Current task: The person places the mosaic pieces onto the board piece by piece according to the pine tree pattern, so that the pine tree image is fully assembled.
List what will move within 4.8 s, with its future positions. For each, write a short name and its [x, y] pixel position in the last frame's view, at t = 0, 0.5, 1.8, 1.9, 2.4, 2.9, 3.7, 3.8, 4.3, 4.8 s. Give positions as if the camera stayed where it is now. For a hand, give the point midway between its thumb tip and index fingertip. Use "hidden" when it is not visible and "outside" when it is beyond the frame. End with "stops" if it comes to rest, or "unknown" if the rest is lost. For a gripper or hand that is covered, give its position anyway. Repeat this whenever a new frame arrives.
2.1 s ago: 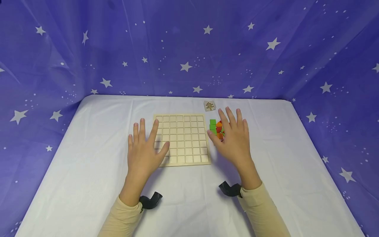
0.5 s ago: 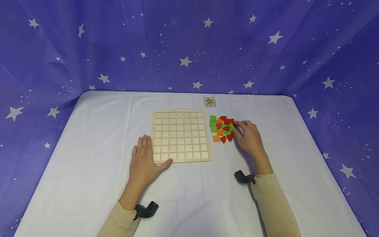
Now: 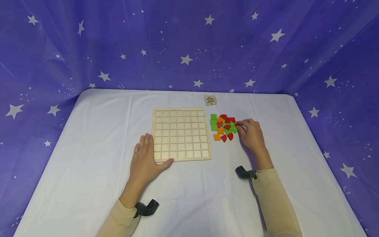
red triangle mosaic piece: [237, 124] [239, 125] [232, 116] [228, 115] [203, 110] [184, 110] [182, 111] stops
right hand: [238, 125] [240, 126] [231, 117] [227, 115] [201, 112] [182, 112] [177, 113] stops

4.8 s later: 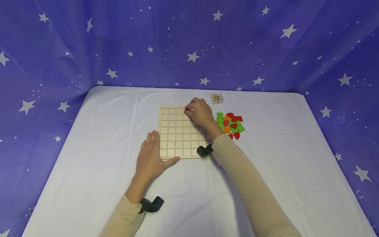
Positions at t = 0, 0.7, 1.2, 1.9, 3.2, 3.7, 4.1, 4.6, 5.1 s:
right hand: [183, 111] [184, 110] [183, 111] [186, 109] [240, 116] [242, 117] stops

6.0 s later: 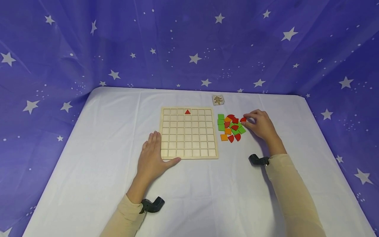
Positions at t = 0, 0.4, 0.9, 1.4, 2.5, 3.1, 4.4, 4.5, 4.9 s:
red quarter-circle mosaic piece: [243, 120] [244, 120] [234, 112] [202, 109] [182, 117] stops
right hand: [243, 120] [244, 121] [233, 113] [201, 110] [179, 117] stops

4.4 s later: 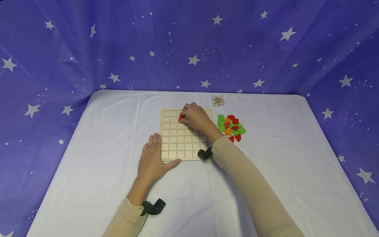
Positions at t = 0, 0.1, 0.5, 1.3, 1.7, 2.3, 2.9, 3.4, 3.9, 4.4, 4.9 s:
right hand: [178, 120] [178, 120] [178, 121] [185, 118] [209, 116] [224, 117] [220, 116] [221, 114] stops

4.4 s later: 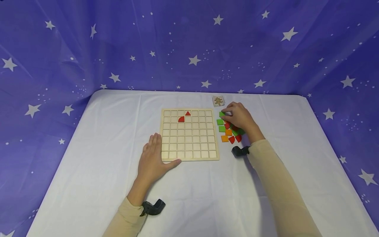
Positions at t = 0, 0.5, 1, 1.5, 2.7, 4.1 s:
green square mosaic piece: [222, 115] [221, 113] [205, 111] [189, 117] stops
right hand: [221, 115] [220, 114] [203, 113] [188, 119] [186, 120] [191, 120]

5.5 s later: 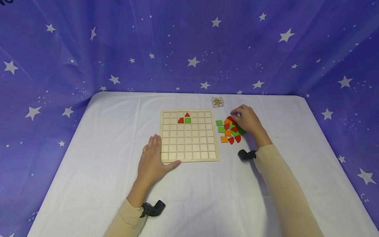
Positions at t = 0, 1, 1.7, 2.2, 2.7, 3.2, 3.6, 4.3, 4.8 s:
red quarter-circle mosaic piece: [230, 118] [231, 115] [232, 113] [231, 112] [231, 112] [231, 113] [230, 113] [203, 114] [195, 119]
right hand: [231, 115] [230, 114] [230, 114] [229, 113] [229, 114] [229, 115] [227, 114] [200, 116] [192, 121]

